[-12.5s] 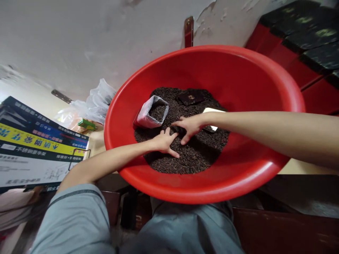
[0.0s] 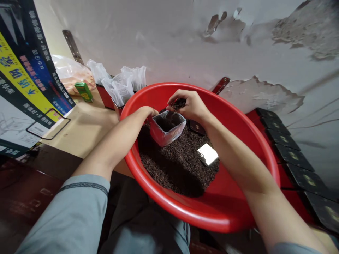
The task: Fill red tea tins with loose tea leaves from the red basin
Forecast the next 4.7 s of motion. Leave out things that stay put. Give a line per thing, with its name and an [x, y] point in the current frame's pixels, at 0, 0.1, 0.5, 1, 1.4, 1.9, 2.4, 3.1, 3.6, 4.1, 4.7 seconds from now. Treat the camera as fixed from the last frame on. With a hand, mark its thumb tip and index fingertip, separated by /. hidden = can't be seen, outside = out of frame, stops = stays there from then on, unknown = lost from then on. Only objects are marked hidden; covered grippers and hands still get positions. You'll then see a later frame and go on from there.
right hand: [165, 111]/[168, 107] [165, 111]/[168, 106] [186, 122]/[189, 120] [164, 162]/[169, 147] [166, 160]/[166, 151] [170, 150]/[169, 146] [184, 107]/[186, 103] [175, 93]/[178, 95] [205, 99]/[193, 108] [165, 181]/[170, 154] [171, 168]/[164, 154]

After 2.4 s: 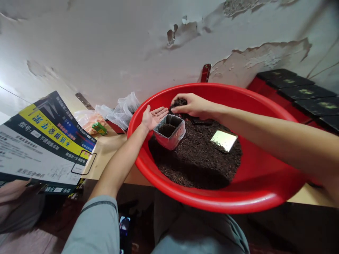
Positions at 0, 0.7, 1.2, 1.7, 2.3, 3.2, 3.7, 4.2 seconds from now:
left hand: [149, 105]/[163, 106] [149, 105]/[164, 107] [149, 105]/[164, 106] [150, 104]/[164, 106] [151, 105]/[165, 107] [152, 106]/[167, 108] [158, 105]/[169, 107] [185, 131]/[183, 120]
right hand: [170, 112]/[172, 107] [156, 105]/[162, 104] [186, 97]/[183, 107] [186, 182]/[185, 155] [185, 167]/[175, 156] [157, 115]/[162, 112] [169, 111]/[171, 108] [187, 131]/[188, 124]

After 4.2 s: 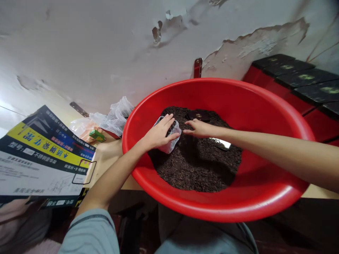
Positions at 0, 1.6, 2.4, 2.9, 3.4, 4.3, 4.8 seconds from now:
red tea tin with plastic liner: [168, 138] [169, 137] [167, 136] [162, 143] [167, 145] [164, 136] [164, 136]
left hand: [179, 134]/[177, 122] [173, 135]/[168, 117] [175, 122]/[172, 111] [165, 135]/[160, 126] [170, 139]/[168, 130] [148, 107]/[152, 113] [152, 112]/[153, 117]
right hand: [183, 132]/[184, 124] [184, 163]/[179, 158] [191, 166]/[183, 159] [193, 165]/[184, 159] [191, 163]/[185, 158] [180, 161]/[180, 149] [182, 133]/[179, 132]

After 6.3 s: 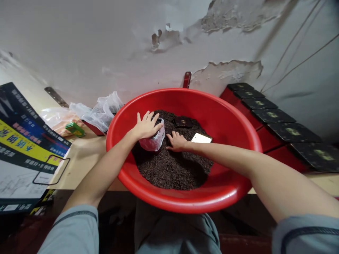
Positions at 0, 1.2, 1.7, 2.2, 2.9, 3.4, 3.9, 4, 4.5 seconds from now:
red tea tin with plastic liner: [152, 138] [151, 136] [151, 138] [152, 134] [151, 135] [151, 135] [152, 136] [152, 137] [163, 125]
left hand: [162, 124]/[159, 115] [145, 114]/[148, 114] [156, 127]/[159, 123] [156, 118]/[154, 111] [138, 102]/[141, 101] [144, 104]/[150, 107] [158, 116]/[156, 111] [163, 124]/[159, 115] [224, 146]/[220, 145]
right hand: [166, 148]/[167, 136] [153, 119]/[146, 117] [176, 145]/[171, 135] [175, 149]/[173, 149] [154, 117]/[148, 113] [148, 114]/[142, 112] [170, 112]/[165, 112] [174, 115]/[169, 115] [179, 121]/[181, 122]

